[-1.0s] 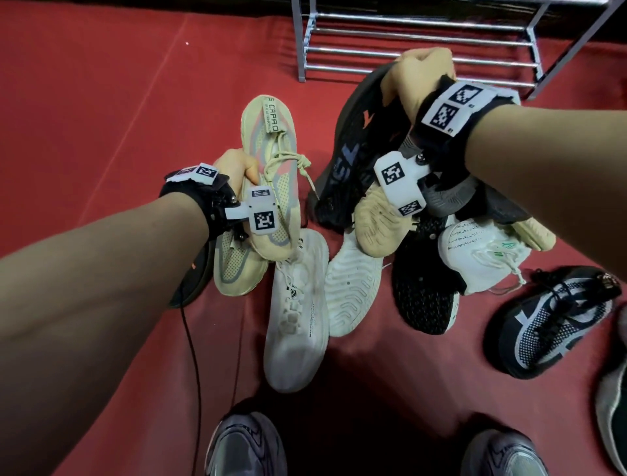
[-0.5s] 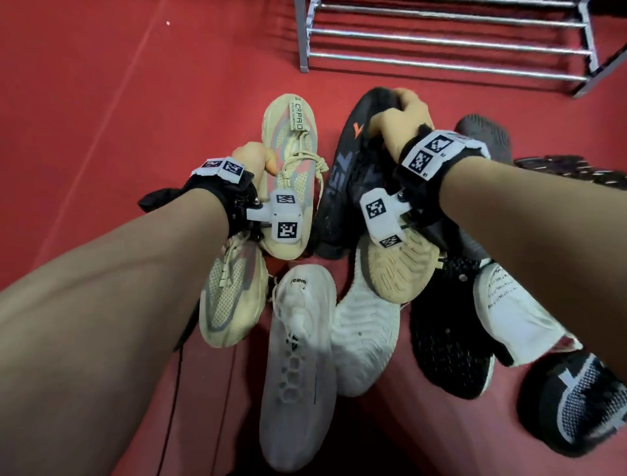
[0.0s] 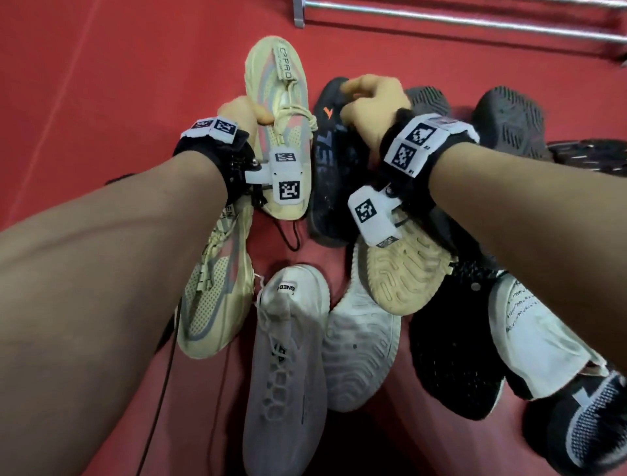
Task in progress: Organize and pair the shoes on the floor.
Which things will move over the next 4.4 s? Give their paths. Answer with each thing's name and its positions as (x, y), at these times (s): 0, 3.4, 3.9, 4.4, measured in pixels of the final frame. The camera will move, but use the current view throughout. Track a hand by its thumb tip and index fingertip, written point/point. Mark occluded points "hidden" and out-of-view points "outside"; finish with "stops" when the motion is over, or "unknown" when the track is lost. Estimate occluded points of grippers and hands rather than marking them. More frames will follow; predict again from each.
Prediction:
cream sneaker with pink and grey stripes: (279, 128) (272, 156) stops
beige knit sneaker with lime stripe: (407, 263) (380, 143) (292, 163) (309, 196)
right hand: (346, 117)/(338, 89) (412, 113)/(435, 92) (326, 175)/(321, 136) (382, 215)/(390, 220)

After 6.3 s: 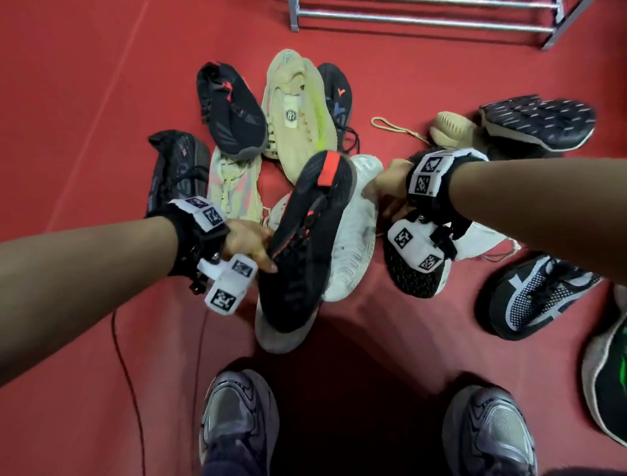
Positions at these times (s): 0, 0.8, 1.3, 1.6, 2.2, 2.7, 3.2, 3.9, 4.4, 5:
black shoe with red heel tab and red sole logo: (306, 240) (338, 246) stops
white sneaker with ribbed white sole: (353, 231) (375, 238) (369, 238) (378, 247) stops
black sneaker with green stripes: (537, 125) (537, 125) (537, 125) (537, 125) (537, 125) (537, 125) (537, 125) (541, 121) (529, 104) (470, 104)
black and grey mesh shoe: hidden hidden hidden hidden hidden (557, 171) (557, 171) (586, 135) (589, 136) outside
left hand: (273, 278)/(278, 261) (335, 250)/(313, 255) (297, 211)/(301, 199) (288, 216)/(292, 200) (378, 143)/(382, 154) (428, 208)/(446, 206) (489, 182)/(481, 146) (571, 149)/(507, 129) (512, 143)/(476, 152) (446, 125)/(451, 136)
right hand: (370, 202)/(378, 208) (348, 192)/(373, 167) (383, 175)/(382, 172) (440, 147)/(437, 153) (445, 184)/(431, 187) (459, 203)/(443, 198) (559, 169)/(550, 184) (477, 196)/(515, 144) (520, 156)/(521, 119) (611, 126)/(595, 115)

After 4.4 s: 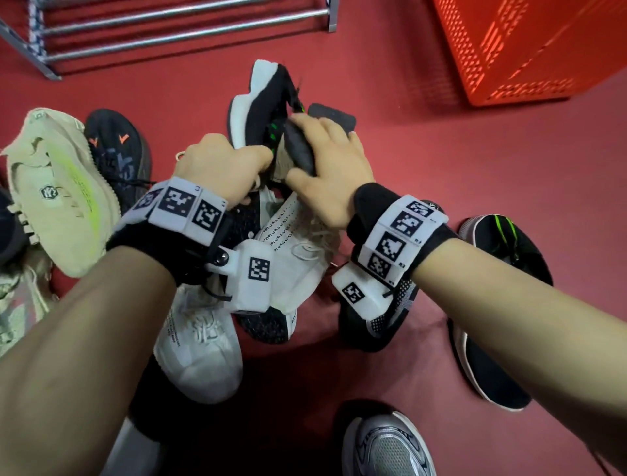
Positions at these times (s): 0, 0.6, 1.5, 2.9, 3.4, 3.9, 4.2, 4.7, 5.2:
white knit sneaker with black dashes and black sole: (260, 265) (260, 265) (245, 238) (205, 181) (212, 151) (226, 162) (225, 165) (234, 167) (234, 167)
black sneaker with green stripes: (261, 113) (217, 126) (169, 150) stops
black and grey mesh shoe: (315, 137) (320, 111) (335, 137) stops
beige knit sneaker with lime stripe: (248, 146) (248, 146) (293, 166) (289, 170) (288, 190) (267, 151) (291, 156) stops
black and grey mesh shoe: (387, 290) (387, 290) (387, 290) (387, 290) (387, 290) (387, 290) (387, 290) (407, 262) (395, 257)
black sneaker with green stripes: (502, 309) (502, 309) (502, 309) (502, 309) (502, 309) (502, 309) (502, 309) (498, 312) (474, 305)
left hand: (267, 159)/(254, 174) (218, 151)/(233, 160) (273, 206)/(232, 188) (216, 153)/(166, 113) (169, 127)/(182, 121) (207, 158)/(208, 156) (214, 157)/(208, 142) (420, 320)/(395, 255) (407, 318)/(379, 256)
right hand: (284, 170)/(289, 122) (358, 109)/(343, 101) (340, 173)/(355, 193) (321, 205)/(296, 213) (319, 220)/(295, 208) (292, 178)/(298, 204) (357, 183)/(352, 191) (474, 239)/(489, 233) (435, 252)/(457, 230)

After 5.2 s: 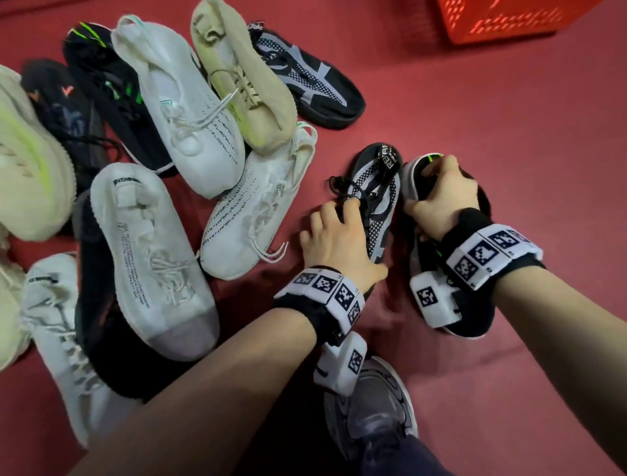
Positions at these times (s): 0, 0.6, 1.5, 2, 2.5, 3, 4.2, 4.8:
black and grey mesh shoe: (307, 78) (307, 78) (310, 86) (370, 98) (410, 112) (393, 119) (408, 128) (384, 159)
black and grey mesh shoe: (370, 206) (338, 223) (349, 233) (352, 219) (367, 143) (357, 156) (356, 140) (336, 165)
black sneaker with green stripes: (447, 245) (435, 253) stops
left hand: (384, 268)/(355, 207) (305, 229)/(312, 226) (334, 243)/(316, 227) (337, 224)/(333, 219) (354, 167)/(347, 179) (377, 238)/(349, 181) (367, 226)/(360, 180) (260, 234)/(273, 234)
right hand: (412, 200)/(435, 175) (359, 150)/(356, 155) (359, 124)/(357, 130) (435, 117)/(421, 108) (450, 131)/(462, 128) (430, 149)/(448, 152) (423, 153)/(432, 156) (261, 201)/(274, 198)

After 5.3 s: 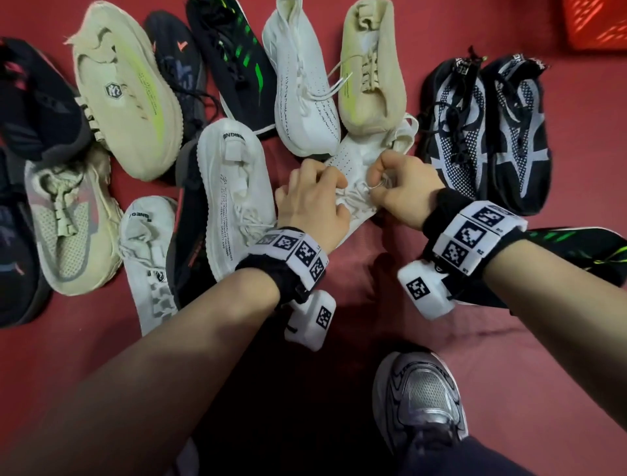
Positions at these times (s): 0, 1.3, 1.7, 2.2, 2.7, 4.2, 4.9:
black shoe with red heel tab and red sole logo: (188, 231) (188, 231) (188, 231) (188, 231) (188, 231) (188, 231) (201, 243)
white sneaker with ribbed white sole: (236, 206) (236, 206) (236, 206) (236, 206) (256, 219) (282, 234) (333, 261)
white knit sneaker with black dashes and green heel mark: (355, 182) (229, 184) (165, 204) (104, 230) (126, 231) (80, 244) (85, 247)
left hand: (338, 206)/(342, 187) (211, 225)/(203, 211) (138, 227)/(169, 221) (69, 259)/(102, 238) (100, 262)/(121, 233) (68, 267)/(66, 261) (37, 284)/(87, 242)
right hand: (372, 193)/(372, 186) (260, 161)/(234, 171) (186, 169)/(170, 180) (156, 112)/(130, 116) (245, 154)/(223, 123) (232, 170)/(229, 152) (204, 167)/(174, 150)

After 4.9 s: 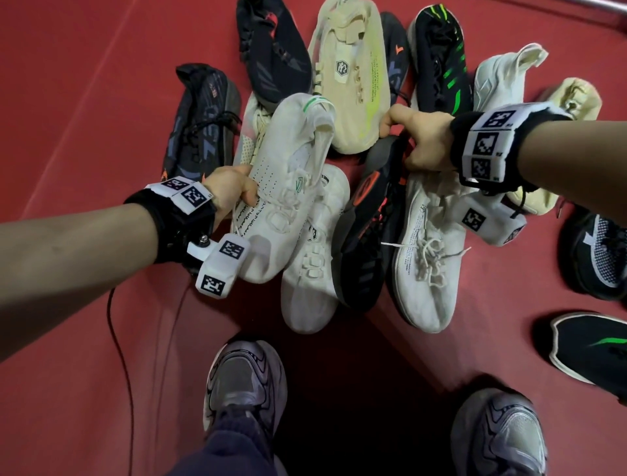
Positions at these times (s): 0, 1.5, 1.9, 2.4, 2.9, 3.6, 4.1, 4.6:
black shoe with red heel tab and red sole logo: (368, 224) (393, 277) stops
white knit sneaker with black dashes and black sole: (502, 103) (502, 103) (502, 103) (502, 103) (502, 103) (502, 103) (498, 140) (500, 102)
white knit sneaker with black dashes and green heel mark: (284, 188) (310, 199) (383, 189) (450, 105) (487, 94) (559, 96) (556, 86) (594, 70)
left hand: (256, 204)/(268, 183) (281, 215)/(302, 191) (344, 202)/(359, 187) (412, 128)/(418, 113) (453, 94)/(469, 78) (491, 130)/(465, 140) (478, 137)/(489, 126) (493, 138)/(485, 128)
right hand: (400, 162)/(382, 138) (448, 200)/(435, 201) (492, 156)/(491, 161) (494, 142)/(501, 156) (583, 43)/(543, 84) outside/(620, 120) (624, 131)/(577, 134) (566, 174)/(537, 161)

